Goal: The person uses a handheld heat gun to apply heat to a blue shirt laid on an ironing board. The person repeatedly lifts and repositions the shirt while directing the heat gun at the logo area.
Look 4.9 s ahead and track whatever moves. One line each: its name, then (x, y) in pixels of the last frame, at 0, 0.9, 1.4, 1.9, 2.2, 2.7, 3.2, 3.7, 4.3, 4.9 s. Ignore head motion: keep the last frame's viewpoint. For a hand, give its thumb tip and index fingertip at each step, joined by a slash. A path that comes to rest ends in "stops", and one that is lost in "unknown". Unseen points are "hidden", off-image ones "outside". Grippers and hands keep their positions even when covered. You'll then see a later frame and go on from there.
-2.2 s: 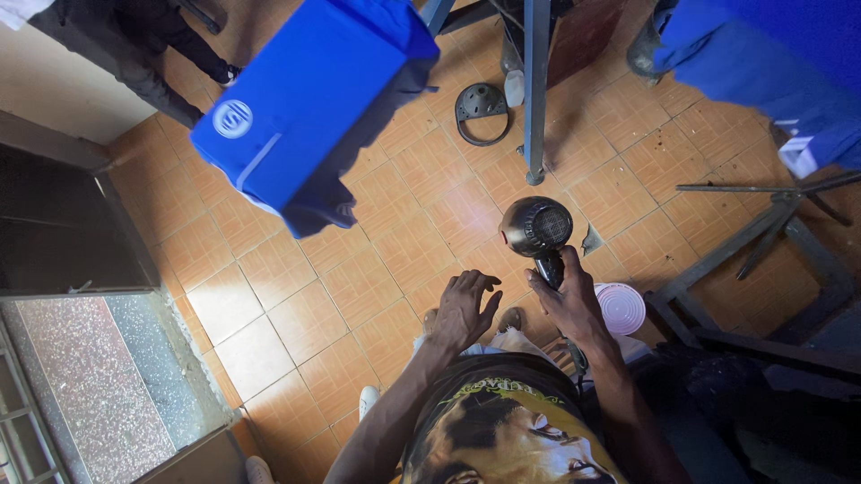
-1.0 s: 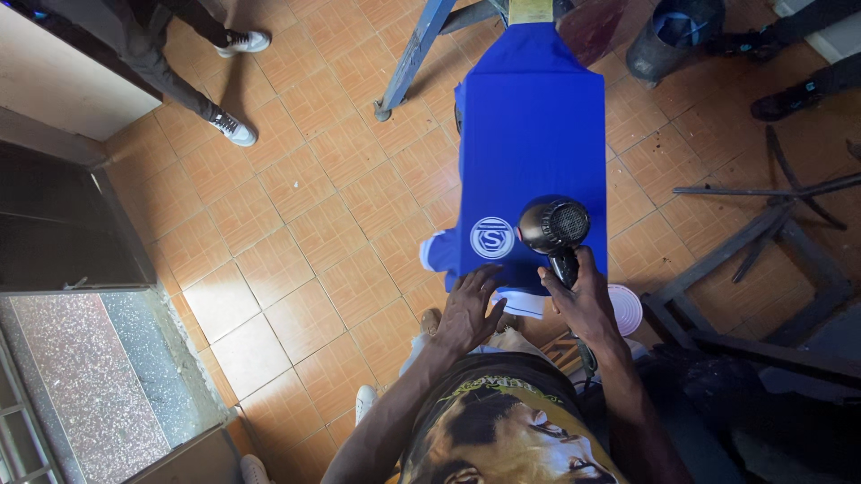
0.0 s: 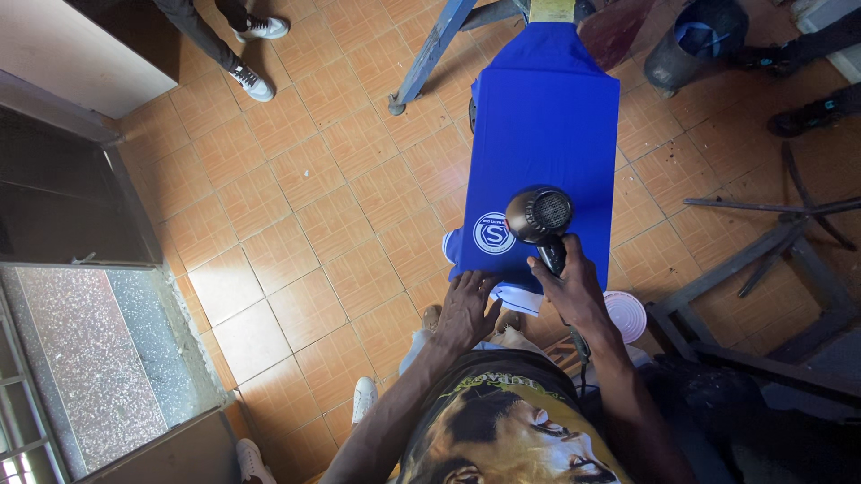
black hair dryer: (540, 221) (515, 212) (517, 228) (542, 234) (523, 240) (522, 239) (534, 245) (529, 214) (543, 226) (527, 202)
left hand: (500, 302)/(500, 282) (491, 295)/(484, 291) (489, 290)/(482, 286) stops
right hand: (529, 258)/(547, 248) (513, 249)/(525, 240) (511, 269)/(525, 255) (539, 276)/(554, 264) (523, 280)/(539, 263) (520, 282)/(533, 263) (531, 289)/(546, 270) (525, 253)/(540, 242) (532, 268)/(546, 251) (522, 244)/(537, 230)

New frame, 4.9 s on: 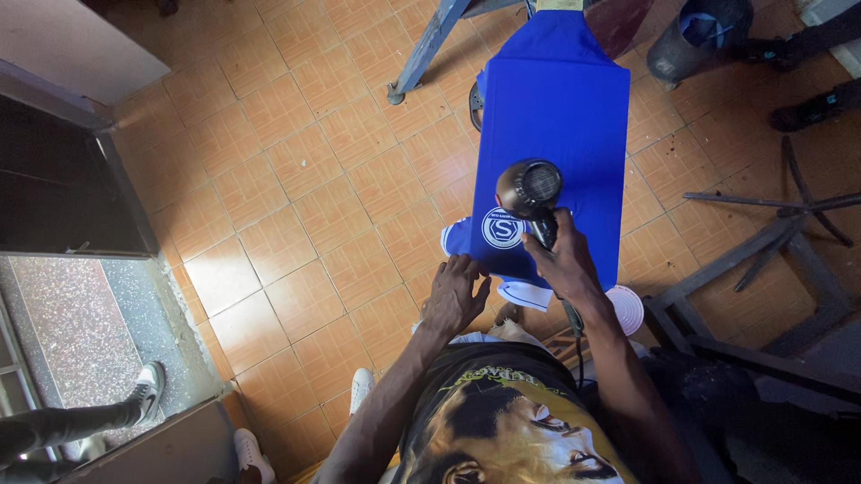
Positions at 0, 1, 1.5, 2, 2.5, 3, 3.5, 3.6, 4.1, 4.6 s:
black hair dryer: (530, 194) (545, 229) (503, 214) (514, 202) (525, 219) (567, 222) (619, 224) (623, 225) (593, 216) (521, 200)
blue shirt with white logo: (553, 157) (553, 157) (553, 157) (500, 146) (378, 99) (302, 29) outside outside hidden hidden
blue shirt with white logo: hidden hidden hidden hidden outside outside outside outside (664, 116) (561, 127)
left hand: (487, 279)/(483, 279) (505, 275)/(484, 230) (479, 288)/(477, 280) (480, 280)/(474, 275) (489, 275)/(491, 270) (502, 279)/(503, 274) (542, 283)/(544, 278) (550, 284)/(551, 277) (545, 285)/(542, 274) (505, 288)/(503, 273)
right hand: (524, 237)/(540, 223) (536, 272)/(550, 255) (503, 255)/(513, 238) (514, 239)/(527, 229) (526, 258)/(539, 247) (561, 264)/(572, 246) (605, 272)/(619, 248) (616, 269)/(630, 249) (584, 259)/(602, 235) (511, 240)/(531, 221)

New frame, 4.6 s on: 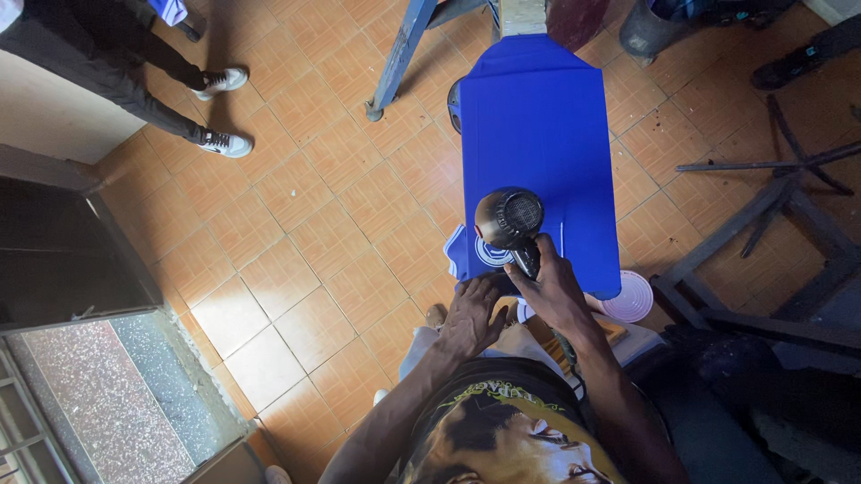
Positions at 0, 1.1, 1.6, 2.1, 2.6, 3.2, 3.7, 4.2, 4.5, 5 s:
black hair dryer: (510, 223) (535, 240) (542, 262) (532, 249) (564, 244) (501, 232) (535, 257) (534, 236) (514, 235) (564, 229)
left hand: (507, 310)/(503, 295) (493, 303)/(488, 313) (474, 298)/(456, 325) (472, 296)/(463, 314) (495, 307)/(486, 322) (499, 320)/(494, 323) (468, 300)/(466, 292) (487, 311)/(485, 316) (501, 326)/(494, 337) (494, 273)/(485, 235)
right hand: (505, 265)/(523, 243) (528, 285)/(547, 263) (542, 311)/(545, 282) (526, 292)/(537, 266) (554, 294)/(559, 266) (502, 274)/(510, 252) (531, 304)/(540, 272) (530, 281)/(538, 251) (515, 280)/(520, 252) (552, 273)/(565, 247)

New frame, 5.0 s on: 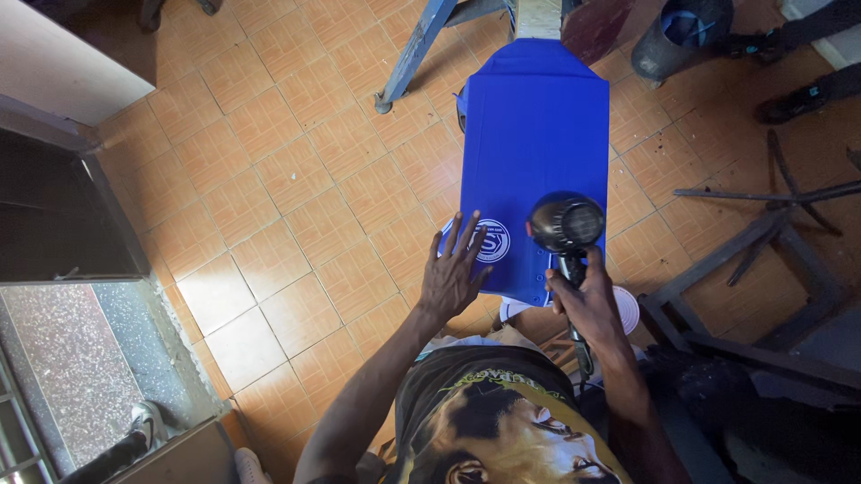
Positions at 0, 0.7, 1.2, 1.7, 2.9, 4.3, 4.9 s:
black hair dryer: (565, 229) (525, 239) (501, 233) (490, 250) (610, 225) (601, 238) (616, 240)
blue shirt with white logo: (535, 172) (535, 172) (535, 172) (535, 172) (529, 173) (262, 40) outside
left hand: (491, 267)/(486, 228) (474, 303)/(472, 297) (449, 308)/(437, 327) (423, 281)/(420, 270) (500, 298)/(482, 253) (494, 295)/(497, 287) (502, 298)/(507, 289)
right hand: (550, 270)/(564, 247) (516, 284)/(524, 259) (500, 276)/(505, 250) (496, 295)/(500, 263) (579, 268)/(599, 246) (570, 286)/(579, 260) (588, 285)/(600, 261)

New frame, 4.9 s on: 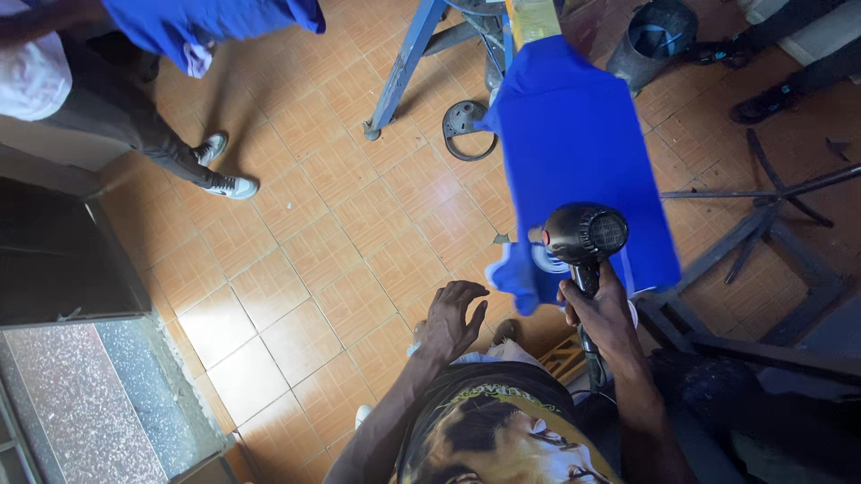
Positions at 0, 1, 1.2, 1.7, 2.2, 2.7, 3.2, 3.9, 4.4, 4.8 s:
black hair dryer: (585, 238) (498, 232) (492, 227) (502, 228) (506, 229) (511, 231) (520, 238) (501, 229) (520, 246) (492, 239)
blue shirt with white logo: (579, 168) (508, 180) (511, 179) (511, 179) (524, 182) stops
left hand: (483, 303)/(488, 294) (473, 321)/(472, 301) (455, 315)/(455, 301) (455, 311)/(456, 295) (472, 313)/(473, 298) (488, 321)/(489, 300) (522, 321)/(519, 297) (489, 298)/(490, 294) (470, 289)/(475, 283) (462, 294)/(465, 291)
right hand: (563, 283)/(574, 260) (494, 271)/(501, 246) (489, 269)/(499, 246) (499, 271)/(510, 252) (501, 270)/(509, 252) (506, 271)/(513, 255) (520, 280)/(527, 260) (506, 270)/(510, 250) (518, 289)/(525, 271) (489, 282)/(493, 262)

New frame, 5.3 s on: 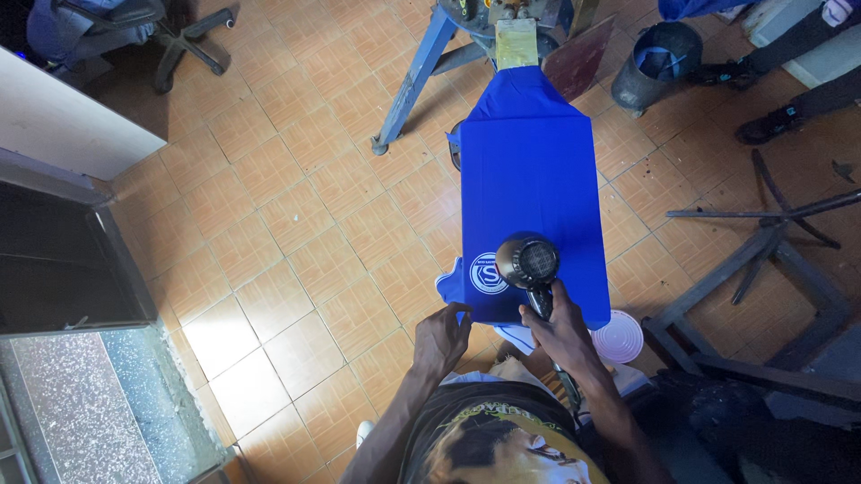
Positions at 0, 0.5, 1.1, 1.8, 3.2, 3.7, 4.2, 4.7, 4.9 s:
black hair dryer: (527, 266) (508, 290) (489, 268) (501, 275) (504, 274) (556, 271) (585, 266) (567, 270) (561, 271)
blue shirt with white logo: (531, 203) (531, 203) (531, 203) (531, 203) (397, 187) (297, 140) (244, 77) (227, 40) hidden
blue shirt with white logo: hidden hidden hidden hidden (748, 49) (748, 49) (748, 49) (748, 49) (519, 197)
left hand: (466, 317)/(468, 313) (459, 317)/(463, 314) (453, 320)/(457, 316) (459, 317)/(462, 316) (462, 319)/(467, 316) (472, 318)/(477, 314) (473, 320)/(477, 315) (484, 322)/(487, 317) (483, 324)/(484, 322)
right hand: (523, 309)/(533, 289) (509, 337)/(516, 306) (494, 309)/(498, 283) (506, 320)/(511, 296) (507, 318)/(513, 297) (543, 320)/(544, 292) (559, 315)/(570, 284) (550, 314)/(564, 284) (543, 311)/(558, 287)

